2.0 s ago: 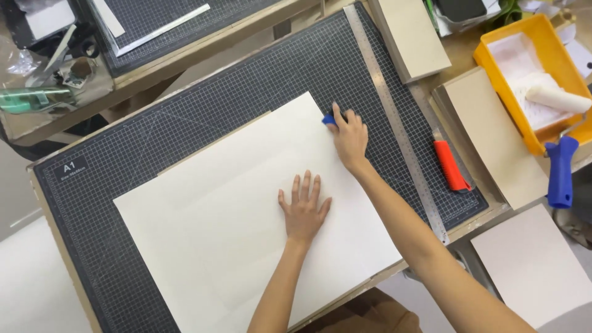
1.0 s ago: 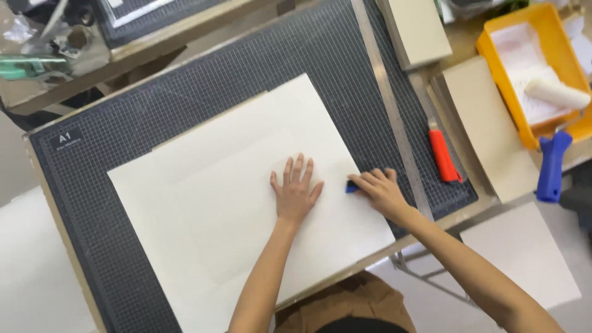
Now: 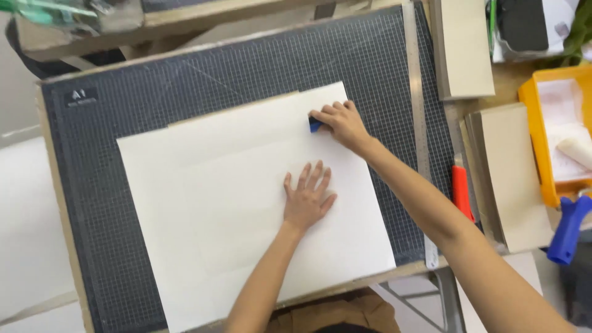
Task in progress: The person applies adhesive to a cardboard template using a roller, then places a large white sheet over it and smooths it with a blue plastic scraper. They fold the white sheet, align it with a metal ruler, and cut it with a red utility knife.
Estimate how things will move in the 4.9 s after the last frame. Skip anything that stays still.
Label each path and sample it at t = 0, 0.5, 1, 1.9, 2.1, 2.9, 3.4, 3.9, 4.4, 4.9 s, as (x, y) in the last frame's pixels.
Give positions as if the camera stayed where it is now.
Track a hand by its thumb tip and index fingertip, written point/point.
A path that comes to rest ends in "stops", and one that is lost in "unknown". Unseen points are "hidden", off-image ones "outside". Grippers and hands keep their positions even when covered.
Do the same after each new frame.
blue plastic scraper: (316, 123) (393, 242) (366, 242) (333, 228) (358, 210) (319, 149) (334, 157) (347, 182) (241, 247) (217, 271)
left hand: (335, 196)/(330, 173) (333, 195)/(329, 174) (333, 195)/(329, 174) (305, 191)/(303, 167) (297, 188)/(295, 164) (296, 186)/(297, 162) (303, 189)/(303, 165) (307, 193)/(306, 169) (263, 306)/(270, 283) (243, 314)/(252, 288)
right hand: (322, 127)/(311, 116) (389, 250)/(376, 242) (364, 256)/(352, 246) (340, 233)/(346, 217) (358, 221)/(356, 205) (327, 159)/(314, 149) (343, 162)/(329, 153) (355, 185)/(343, 178) (254, 230)/(237, 231) (230, 258)/(203, 261)

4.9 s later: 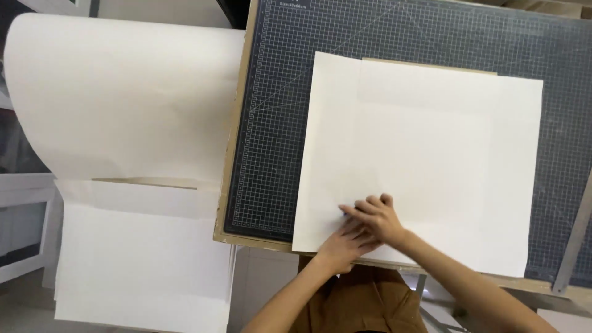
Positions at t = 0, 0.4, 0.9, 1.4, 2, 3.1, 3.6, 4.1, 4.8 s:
blue plastic scraper: (348, 214) (339, 194) (345, 211) (351, 174) (335, 122) (314, 82) (301, 94) (308, 161) (307, 80)
left hand: (352, 263)/(386, 241) (350, 264)/(383, 242) (349, 266)/(382, 239) (350, 266)/(381, 240) (349, 262)/(383, 241) (347, 258)/(383, 241) (365, 269)/(379, 244) (308, 164)/(297, 152) (307, 88)/(294, 68)
right hand: (360, 207)/(342, 199) (356, 187)/(340, 174) (354, 202)/(344, 199) (359, 182)/(346, 174) (348, 131)/(333, 115) (315, 95)/(309, 75) (309, 94)/(293, 81) (344, 175)/(341, 161) (345, 166)/(346, 147)

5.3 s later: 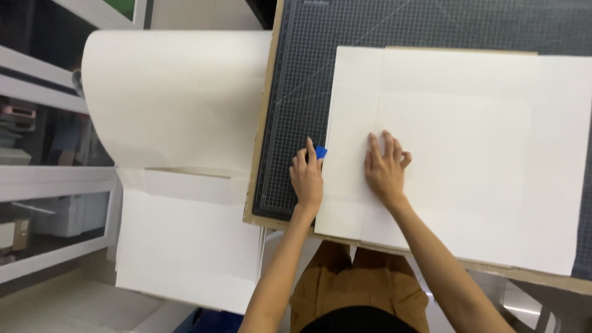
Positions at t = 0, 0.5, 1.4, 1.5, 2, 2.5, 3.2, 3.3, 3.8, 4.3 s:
blue plastic scraper: (319, 153) (323, 182) (352, 83) (360, 82) (377, 82) (304, 199) (338, 205) (345, 206) (374, 225) (377, 151)
left hand: (320, 160)/(309, 141) (323, 189)/(319, 170) (350, 88)/(361, 70) (357, 88)/(370, 70) (371, 89)/(385, 73) (313, 209)/(321, 202) (349, 213)/(356, 207) (354, 214)/(361, 208) (369, 219)/(372, 200) (354, 258)/(391, 250)
right hand: (370, 154)/(371, 136) (371, 154)/(371, 136) (372, 159)/(371, 138) (372, 159)/(370, 138) (372, 158)/(372, 137) (372, 156)/(372, 138) (372, 155)/(372, 138) (372, 156)/(373, 139) (383, 211)/(363, 200) (377, 153)/(379, 149)

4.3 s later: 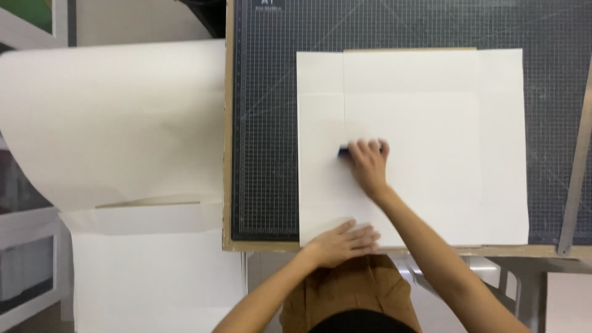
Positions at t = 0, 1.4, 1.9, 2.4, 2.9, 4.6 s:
blue plastic scraper: (348, 152) (306, 212) (316, 125) (293, 91) (305, 97) (443, 73)
left hand: (340, 259)/(375, 246) (347, 248)/(376, 246) (352, 245)/(372, 243) (352, 249)/(367, 249) (353, 250)/(369, 248) (364, 253)/(373, 243)
right hand: (348, 154)/(349, 150) (320, 193)/(303, 188) (327, 128)/(325, 115) (300, 93)/(307, 89) (312, 102)/(317, 94) (433, 80)/(439, 79)

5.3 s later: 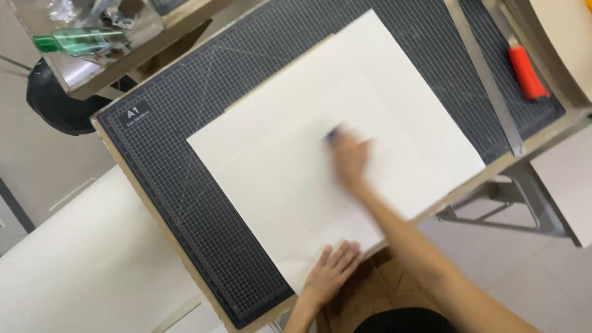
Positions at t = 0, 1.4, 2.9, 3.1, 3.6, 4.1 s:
blue plastic scraper: (333, 137) (310, 223) (205, 162) (282, 239) (388, 157) (415, 148)
left hand: (344, 271)/(361, 256) (341, 290)/(350, 284) (344, 283)/(347, 284) (346, 288)/(346, 285) (341, 287)/(348, 282) (337, 288)/(341, 284)
right hand: (336, 145)/(339, 135) (312, 220)/(305, 216) (214, 172)/(196, 159) (288, 225)/(268, 223) (389, 152)/(382, 143) (424, 133)/(405, 132)

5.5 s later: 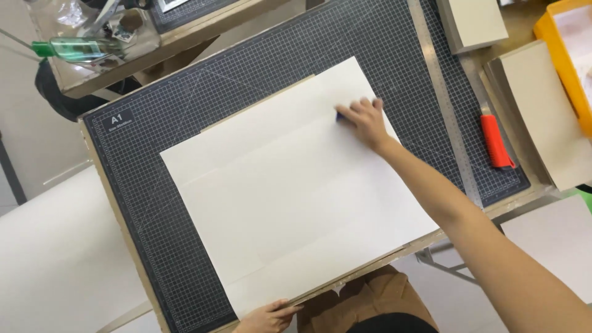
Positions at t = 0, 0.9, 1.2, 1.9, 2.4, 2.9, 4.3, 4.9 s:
blue plastic scraper: (341, 116) (269, 261) (262, 254) (235, 161) (257, 221) (273, 258) (196, 209) (233, 151)
left hand: (284, 322)/(290, 316) (229, 245)/(219, 233) (223, 251)/(216, 239) (215, 257)/(193, 242) (236, 265)/(228, 247) (230, 268)/(221, 248) (213, 287)/(186, 274) (211, 285)/(187, 268)
right hand: (343, 118)/(338, 110) (270, 269)/(273, 250) (262, 259)/(265, 242) (239, 167)/(239, 148) (264, 228)/(259, 226) (277, 252)/(271, 251) (204, 208)/(184, 204) (227, 163)/(227, 150)

